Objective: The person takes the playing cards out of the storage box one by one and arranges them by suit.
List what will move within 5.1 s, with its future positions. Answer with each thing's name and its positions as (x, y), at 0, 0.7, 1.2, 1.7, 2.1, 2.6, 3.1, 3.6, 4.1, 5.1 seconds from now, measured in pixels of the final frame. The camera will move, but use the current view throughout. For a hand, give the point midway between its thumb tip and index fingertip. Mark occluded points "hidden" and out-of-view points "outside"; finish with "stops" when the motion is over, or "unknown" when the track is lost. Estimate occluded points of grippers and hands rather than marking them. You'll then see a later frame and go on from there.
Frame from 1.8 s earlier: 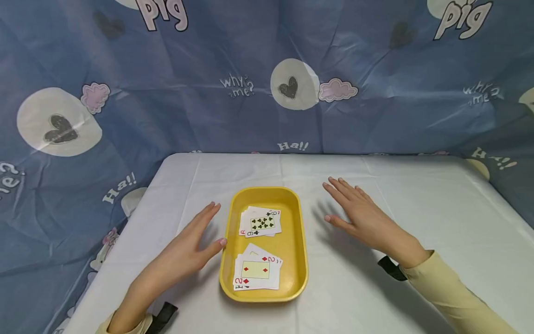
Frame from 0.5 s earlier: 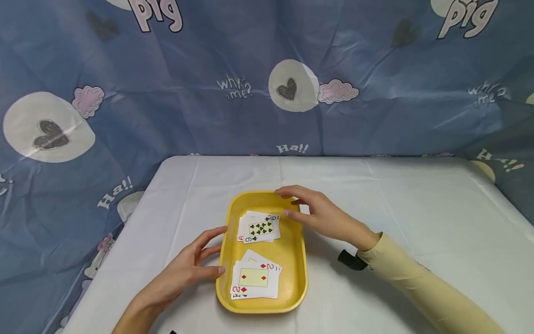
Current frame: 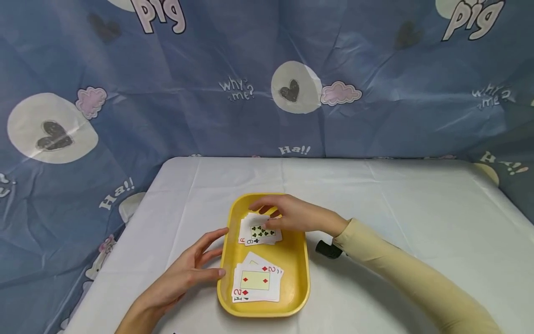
nine of clubs playing card: (263, 232) (265, 237) (263, 238) (267, 242) (265, 236) (254, 229) (256, 227) (270, 219) (300, 206) (325, 224)
right hand: (251, 218) (247, 234) (248, 238) (251, 238) (246, 229) (241, 216) (246, 212) (267, 200) (299, 191) (322, 211)

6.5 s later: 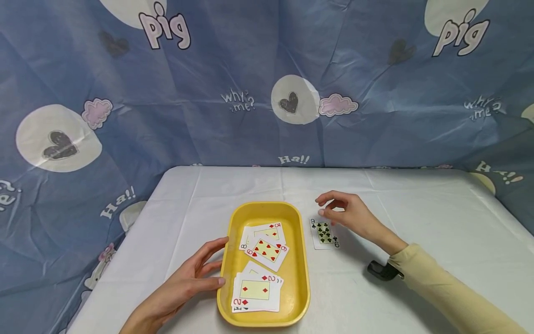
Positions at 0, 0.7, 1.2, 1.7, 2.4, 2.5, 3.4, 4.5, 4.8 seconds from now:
six of hearts playing card: (268, 250) (268, 250) (268, 250) (268, 250) (264, 253) (263, 252) (254, 247) (266, 226) (271, 224)
right hand: (312, 209) (280, 216) (261, 225) (251, 236) (246, 247) (246, 247) (243, 242) (264, 214) (270, 211)

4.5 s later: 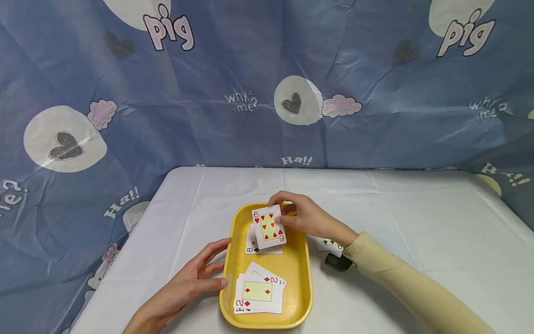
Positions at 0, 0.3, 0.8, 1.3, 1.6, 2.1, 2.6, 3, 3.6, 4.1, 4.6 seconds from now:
six of hearts playing card: (269, 226) (274, 225) (286, 225) (310, 220) (328, 219) (350, 221) (360, 229) stops
right hand: (267, 215) (272, 212) (284, 212) (309, 207) (326, 205) (348, 209) (358, 217) (360, 222) (350, 213) (321, 216) (285, 226)

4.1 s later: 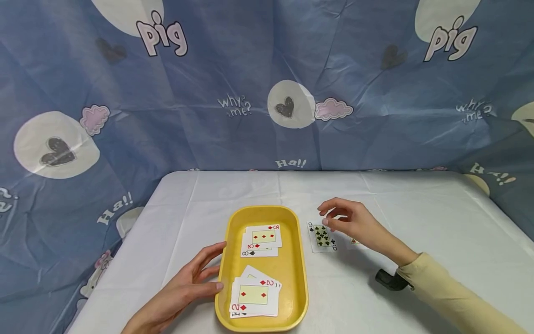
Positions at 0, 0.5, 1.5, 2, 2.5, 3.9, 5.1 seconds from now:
three of diamonds playing card: (264, 237) (264, 237) (260, 237) (260, 244) (260, 256) (256, 253) (253, 240)
right hand: (315, 218) (279, 228) (248, 229) (248, 239) (246, 244) (245, 242) (242, 229)

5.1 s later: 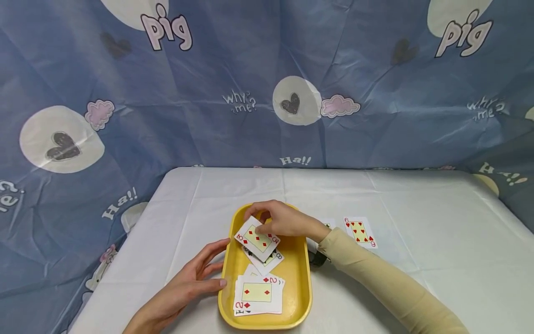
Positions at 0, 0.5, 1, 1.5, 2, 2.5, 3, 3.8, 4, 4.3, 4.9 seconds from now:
three of diamonds playing card: (257, 238) (254, 240) (261, 229) (286, 214) (325, 208) (358, 208) (383, 213) (394, 230) stops
right hand: (245, 227) (247, 225) (257, 212) (285, 199) (324, 194) (357, 196) (380, 204) (391, 223) (391, 222) (391, 211) (344, 210)

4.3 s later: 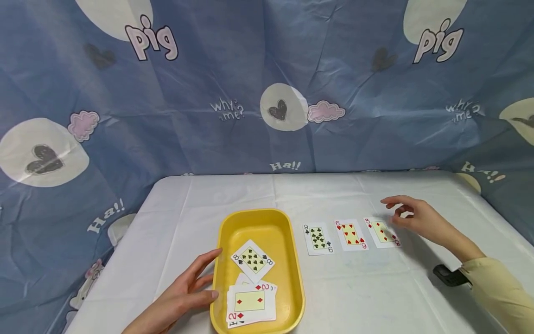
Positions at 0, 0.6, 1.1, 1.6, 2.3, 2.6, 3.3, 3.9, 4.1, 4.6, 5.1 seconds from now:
eight of spades playing card: (253, 260) (253, 260) (253, 260) (253, 260) (246, 264) (246, 265) (241, 250) (235, 242) (235, 238) (247, 239) (268, 229)
right hand: (380, 212) (333, 213) (279, 231) (246, 242) (239, 261) (238, 263) (232, 240) (232, 228) (232, 226) (244, 226) (268, 215)

